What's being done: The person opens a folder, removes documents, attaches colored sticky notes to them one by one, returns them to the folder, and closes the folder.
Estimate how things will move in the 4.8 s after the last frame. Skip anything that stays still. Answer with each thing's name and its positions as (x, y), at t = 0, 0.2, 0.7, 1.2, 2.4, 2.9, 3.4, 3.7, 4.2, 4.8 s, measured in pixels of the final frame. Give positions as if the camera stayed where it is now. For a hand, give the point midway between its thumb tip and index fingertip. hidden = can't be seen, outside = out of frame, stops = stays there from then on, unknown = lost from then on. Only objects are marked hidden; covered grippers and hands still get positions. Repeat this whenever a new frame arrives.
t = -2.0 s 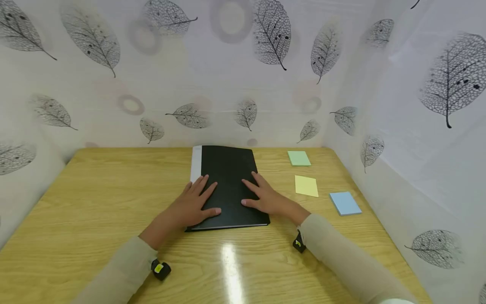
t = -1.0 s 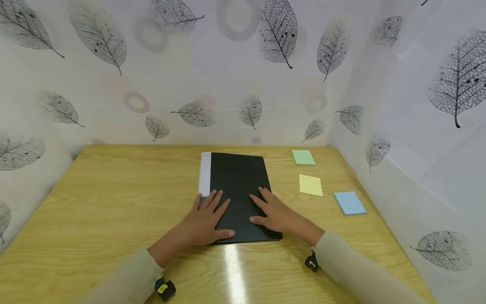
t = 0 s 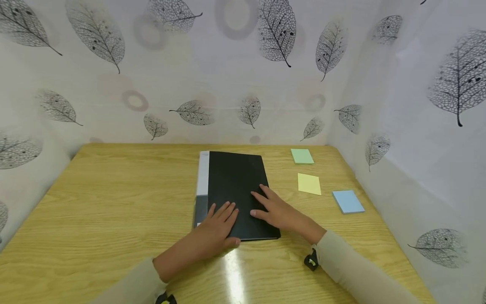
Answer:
black folder: (235, 194) (235, 194) (237, 189) (220, 168) (182, 193) (185, 197) (185, 197) (186, 196) (187, 177) (188, 196)
left hand: (239, 227) (239, 225) (237, 217) (207, 204) (126, 216) (119, 229) (140, 219) (170, 204) (198, 193) (199, 195)
right hand: (252, 202) (264, 189) (268, 188) (256, 202) stops

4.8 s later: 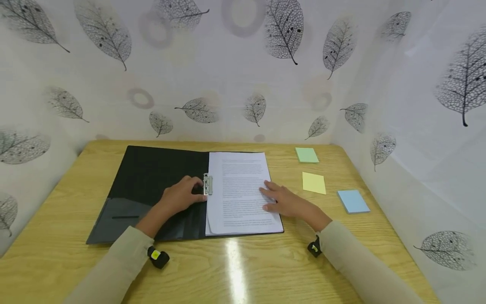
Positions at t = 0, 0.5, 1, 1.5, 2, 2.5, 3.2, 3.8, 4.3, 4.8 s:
left hand: (203, 192) (204, 188) (205, 182) (205, 162) (203, 164) (190, 181) (155, 229) (152, 223) (164, 216) (163, 216)

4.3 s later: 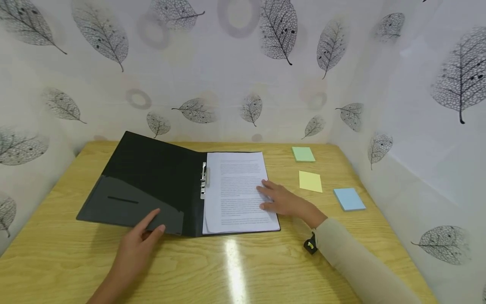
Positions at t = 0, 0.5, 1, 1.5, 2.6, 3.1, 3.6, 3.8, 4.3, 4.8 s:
black folder: (188, 190) (187, 190) (180, 190) (147, 189) (79, 172) (76, 172) stops
left hand: (162, 216) (161, 215) (148, 215) (107, 212) (18, 186) unknown
right hand: (259, 196) (240, 202) (238, 208) (242, 210) unknown

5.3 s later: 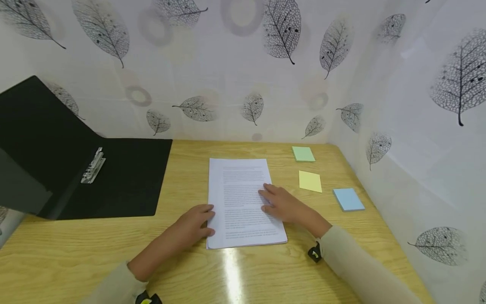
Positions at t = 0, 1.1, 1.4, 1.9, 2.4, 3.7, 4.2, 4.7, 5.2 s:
yellow sticky note pad: (310, 182) (309, 181) (309, 185) (280, 181) (250, 191) (240, 186) (236, 188) (237, 192) (229, 183)
left hand: (213, 223) (213, 221) (215, 221) (231, 193) (247, 192) (231, 170) (226, 172) (228, 176) (220, 171)
right hand: (261, 198) (309, 179) (310, 176) (285, 170) (250, 176) (251, 180) (246, 184) (238, 186) (248, 177)

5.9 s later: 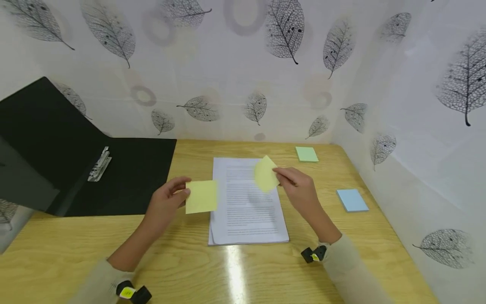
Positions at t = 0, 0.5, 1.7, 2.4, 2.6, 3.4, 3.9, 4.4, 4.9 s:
yellow sticky note pad: (201, 196) (159, 223) (136, 240) stops
single yellow sticky note: (266, 174) (276, 179) (267, 178) (252, 185) (250, 186) (245, 207) (235, 217) (232, 224) (234, 224)
left hand: (190, 185) (147, 207) (196, 199) (246, 179) (244, 181) (236, 193) (225, 202) (223, 210) (224, 213)
right hand: (274, 174) (283, 178) (275, 180) (255, 200) (251, 203) (254, 195) (245, 205) (242, 213) (243, 212)

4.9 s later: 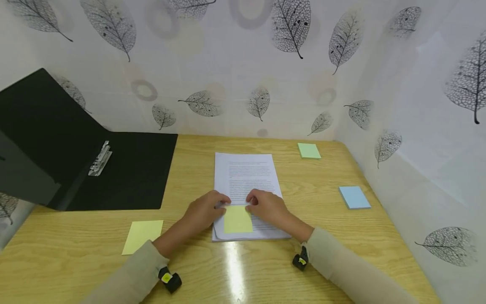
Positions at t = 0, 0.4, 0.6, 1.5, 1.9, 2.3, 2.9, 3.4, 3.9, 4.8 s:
blue sticky note pad: (355, 198) (355, 198) (355, 198) (355, 198) (355, 198) (354, 198) (351, 198) (318, 189) (274, 180) (252, 170)
left hand: (227, 208) (231, 207) (229, 206) (219, 213) (218, 213) (218, 213) (218, 212) (223, 203) (248, 183) (243, 171)
right hand: (246, 207) (242, 206) (248, 206) (275, 186) (339, 185) (347, 192) (344, 187) (318, 178) (284, 177) (263, 172)

